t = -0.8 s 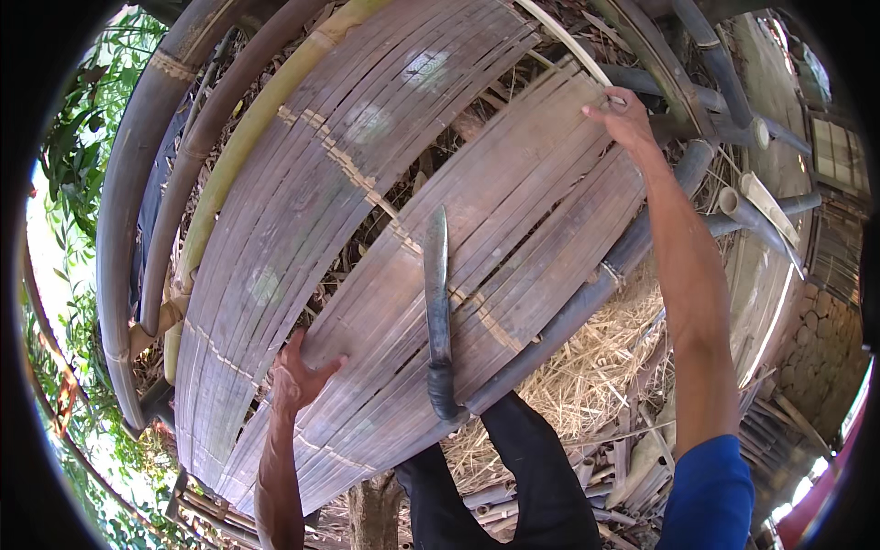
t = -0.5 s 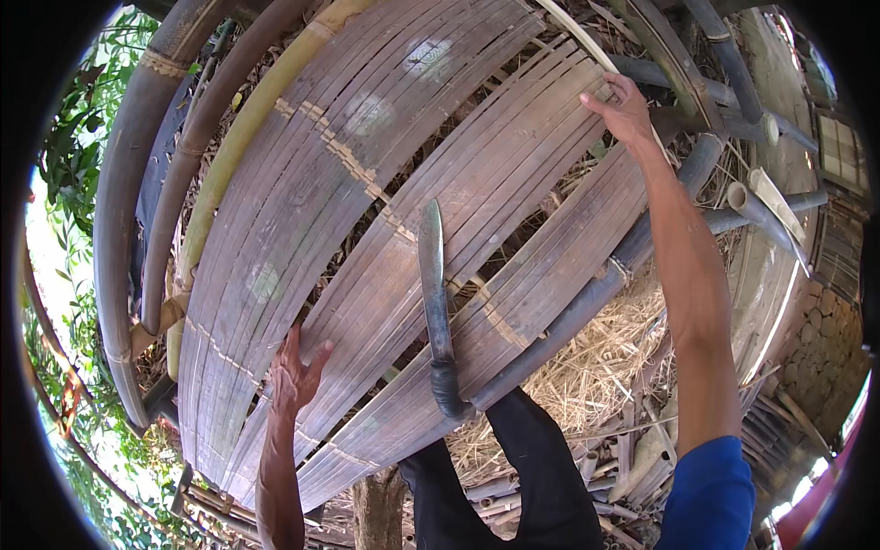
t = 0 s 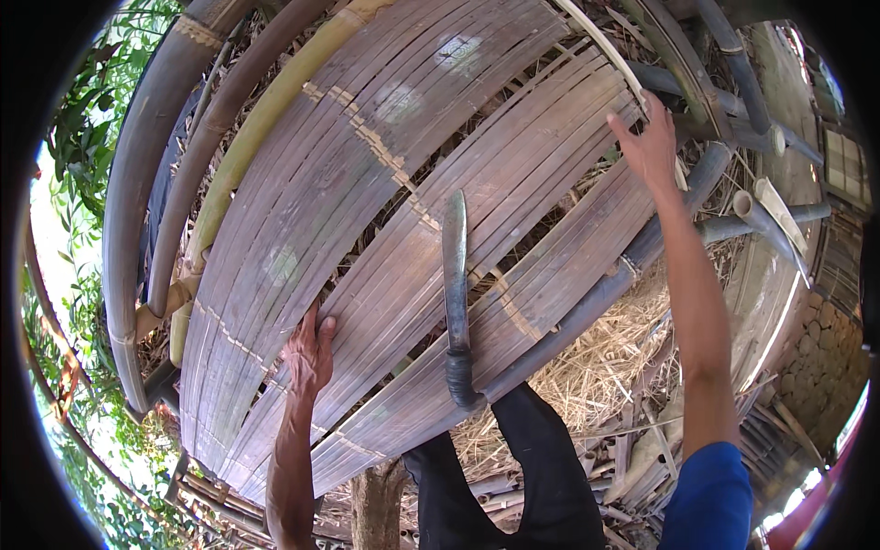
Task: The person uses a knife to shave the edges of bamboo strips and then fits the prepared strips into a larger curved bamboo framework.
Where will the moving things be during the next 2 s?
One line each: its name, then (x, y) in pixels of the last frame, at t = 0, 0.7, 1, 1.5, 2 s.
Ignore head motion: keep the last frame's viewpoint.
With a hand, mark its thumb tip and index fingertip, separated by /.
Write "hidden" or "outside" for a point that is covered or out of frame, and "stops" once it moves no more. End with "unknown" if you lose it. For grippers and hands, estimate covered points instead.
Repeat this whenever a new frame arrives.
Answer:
left hand: (327, 322)/(314, 299) (332, 312)/(318, 290) (338, 316)/(326, 300) (332, 372)/(309, 349) (361, 447)/(350, 450)
right hand: (606, 118)/(635, 95) (490, 281)/(503, 269) (493, 252)/(498, 255) (488, 240)/(486, 254) (525, 316)/(554, 308)

